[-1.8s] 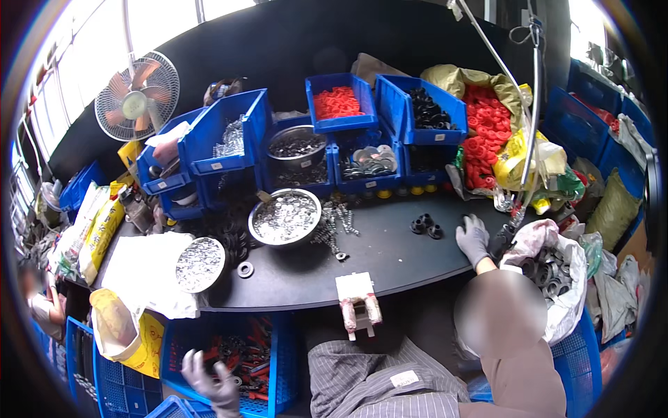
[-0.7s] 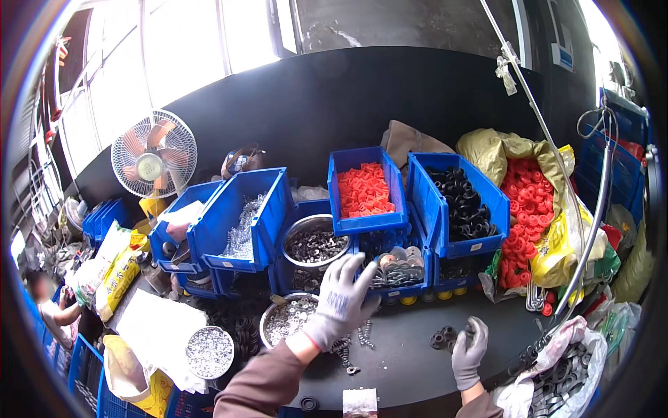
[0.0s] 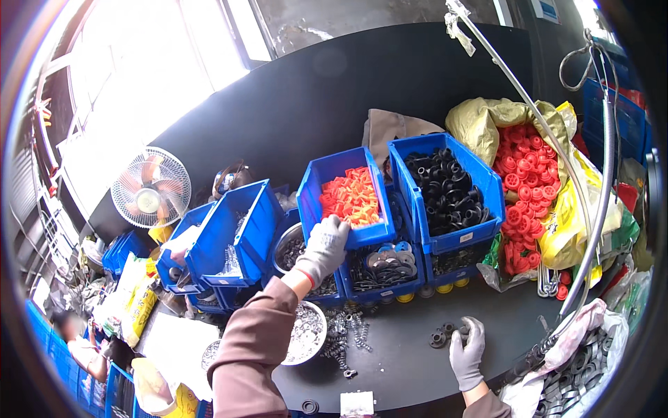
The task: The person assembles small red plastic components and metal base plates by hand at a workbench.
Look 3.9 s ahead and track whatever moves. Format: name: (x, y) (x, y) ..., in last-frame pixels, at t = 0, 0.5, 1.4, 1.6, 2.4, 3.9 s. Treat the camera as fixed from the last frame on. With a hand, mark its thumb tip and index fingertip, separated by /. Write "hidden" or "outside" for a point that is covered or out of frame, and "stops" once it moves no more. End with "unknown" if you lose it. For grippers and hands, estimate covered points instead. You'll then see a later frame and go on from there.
handful of red plastic clips: hidden hidden hidden (346, 202) (378, 349) (370, 347)
left hand: (342, 246)/(346, 230) (381, 207)/(355, 175) (361, 213)/(352, 201) (362, 216)/(354, 199) (382, 364)/(383, 342) (359, 231)/(352, 211)
right hand: (456, 336)/(465, 322) (456, 340)/(465, 325) (453, 338)/(453, 333) (455, 336)/(454, 332) (450, 337)/(453, 329) (445, 339)/(451, 327)

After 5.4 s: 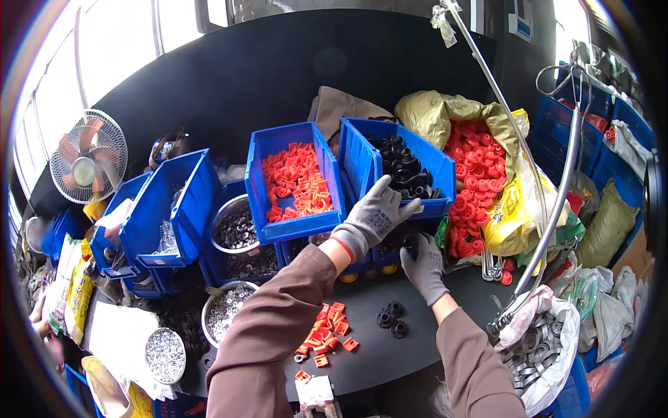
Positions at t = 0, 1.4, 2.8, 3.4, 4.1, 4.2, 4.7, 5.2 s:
blue bin of black plastic parts: (397, 169) (402, 152) (400, 151) (401, 170) (394, 166) stops
handful of flat metal plates: hidden hidden (387, 201) (383, 324) (369, 333) stops
left hand: (391, 211)/(417, 201) (390, 177)/(397, 152) (386, 181)/(394, 155) (390, 202)/(401, 189) (382, 200)/(392, 185) (382, 201)/(393, 185) (383, 198)/(392, 183) (383, 195)/(392, 181)
right hand: (403, 249)/(414, 233) (379, 208)/(374, 188) (386, 205)/(389, 188) (384, 331)/(387, 318) (382, 248)/(399, 214) (381, 247)/(392, 211) (375, 232)/(378, 210) (388, 218)/(396, 205)

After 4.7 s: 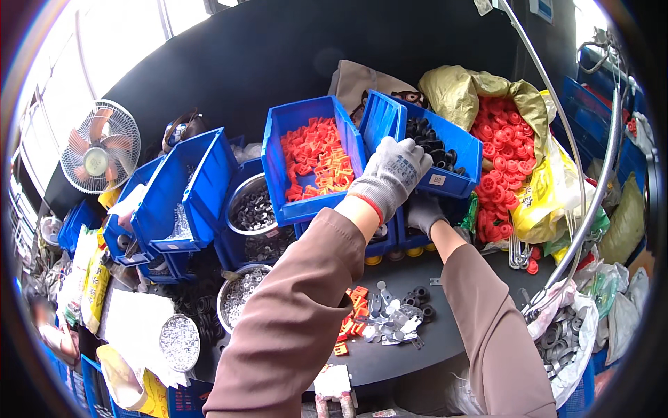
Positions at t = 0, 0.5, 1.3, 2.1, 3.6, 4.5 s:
blue bin of black plastic parts: (423, 144) (421, 145) (422, 159) (427, 155) (426, 142) (425, 155)
second handful of flat metal plates: hidden (421, 214) (384, 314) (404, 323) stops
left hand: (410, 177)/(420, 161) (410, 174)/(420, 159) (415, 217)/(434, 194) (417, 204)/(419, 193) (406, 201)/(410, 187) (348, 353)/(344, 339)
right hand: (400, 214)/(404, 190) (414, 199)/(422, 185) (383, 327)/(388, 308) (455, 190)/(441, 188) (459, 178)/(455, 179) (435, 301)/(436, 288)

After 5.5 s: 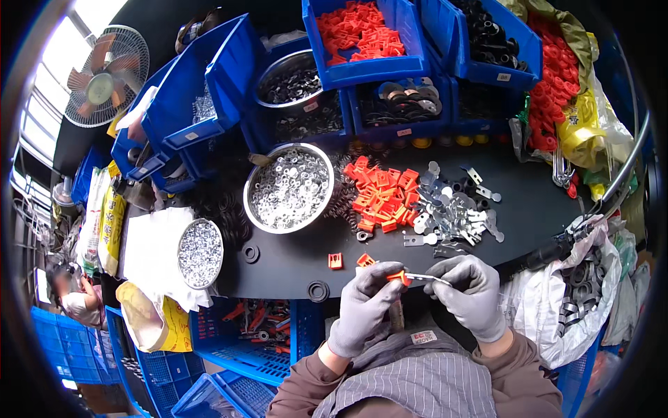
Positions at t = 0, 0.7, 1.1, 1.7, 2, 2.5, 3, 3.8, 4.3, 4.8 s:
red plastic clip: (398, 278) (510, 171) (502, 160) stops
red plastic clip: (365, 261) (365, 261) (365, 261) (363, 260) (398, 265) (411, 296) (499, 163) (492, 160) (486, 159) (486, 159)
red plastic clip: hidden hidden hidden hidden hidden hidden hidden (377, 217) (397, 242) (435, 276)
forked metal plate: (422, 277) (505, 166) stops
forked metal plate: hidden hidden (481, 197) (487, 196) (422, 257) (426, 292) (492, 159) (486, 159) stops
forked metal plate: hidden hidden hidden hidden hidden hidden hidden (474, 162) (415, 239) (440, 275)
left hand: (400, 286)/(401, 266) (345, 293)/(318, 267) (291, 257)/(273, 238) (369, 261)/(361, 250) (395, 272)/(397, 256) (405, 305)/(411, 289) (388, 234)/(385, 215) (381, 221)/(372, 216) (389, 246)/(385, 231) (425, 283)/(429, 260)
right hand: (439, 284)/(443, 283) (524, 179)/(520, 180) (508, 167)/(513, 159) (495, 202)/(500, 198) (446, 256)/(448, 251) (446, 303)/(443, 291) (503, 175)/(503, 176) (472, 171)/(472, 167) (426, 245)/(433, 244) (443, 278)/(442, 273)

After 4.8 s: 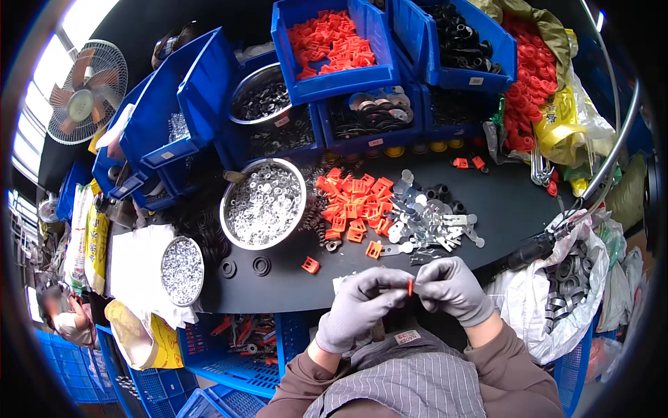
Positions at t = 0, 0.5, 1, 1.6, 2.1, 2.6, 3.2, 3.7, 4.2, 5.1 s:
red plastic clip: (410, 286) (469, 180) stops
red plastic clip: (374, 250) (374, 249) (377, 258) (408, 298) (460, 174) (460, 174) (460, 174) (460, 174) hidden hidden
red plastic clip: hidden hidden hidden hidden hidden (364, 221) (376, 262) (384, 268) (464, 170) (462, 172)
red plastic clip: hidden hidden hidden hidden hidden hidden hidden (381, 241) (386, 235) (386, 261)
forked metal plate: (415, 285) (476, 186) stops
forked metal plate: hidden (456, 222) (439, 248) (397, 300) (455, 169) (455, 169) (455, 169) (455, 169) hidden hidden
forked metal plate: hidden hidden hidden hidden hidden (462, 221) (410, 257) (407, 267) (459, 164) (457, 167)
left hand: (402, 292)/(404, 270) (380, 259)/(371, 249) (377, 259)/(374, 238) (406, 300)/(410, 282) (370, 233)/(370, 223) (369, 227)/(363, 227) (370, 262)/(376, 247) (382, 276)/(381, 260) (390, 239)/(379, 223) (384, 268)/(380, 251)
right hand: (421, 287)/(419, 282) (471, 215)/(479, 204) (455, 248)/(458, 250) (429, 296)/(430, 288) (478, 196)/(479, 189) (467, 227)/(470, 221) (425, 262)/(425, 258) (425, 279)/(425, 278) (469, 179)/(471, 183) (431, 268)/(434, 263)

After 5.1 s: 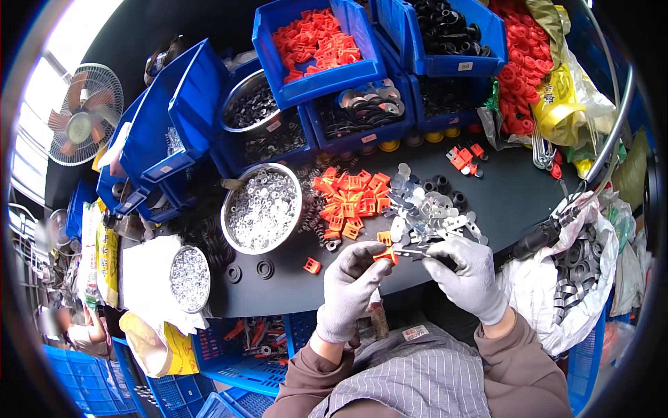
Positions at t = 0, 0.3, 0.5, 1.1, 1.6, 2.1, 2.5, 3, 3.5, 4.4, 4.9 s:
red plastic clip: (385, 256) (409, 301) (416, 236) (461, 156) hidden hidden hidden hidden hidden hidden hidden
red plastic clip: (312, 266) (312, 266) (312, 266) (312, 266) (312, 266) (312, 266) (312, 266) (315, 265) (366, 309) (383, 328) (466, 166)
forked metal plate: (413, 252) (423, 301) (400, 236) hidden hidden hidden hidden hidden hidden hidden hidden
forked metal plate: hidden hidden hidden hidden hidden hidden hidden (468, 230) (393, 298) (407, 325) (456, 160)
oval metal plate with red mark: hidden hidden hidden hidden (406, 145) (384, 106) hidden hidden hidden hidden hidden
left hand: (383, 264)/(379, 247) (406, 303)/(411, 288) (409, 268)/(398, 237) (408, 256)/(398, 232) (416, 260)/(405, 236) (420, 257)/(411, 236) (405, 267)/(397, 244) (318, 273)/(313, 250) (360, 308)/(366, 288) (383, 330)/(391, 313) (394, 250)/(387, 226)
right hand: (431, 261)/(433, 255) (433, 300)/(432, 292) (437, 231)/(437, 231) (442, 201)/(452, 196) (418, 147)/(422, 142) (395, 117)/(387, 107) (485, 229)/(489, 218) (478, 241)/(482, 236) (410, 302)/(413, 296) (421, 331)/(412, 316) (473, 175)/(473, 180)

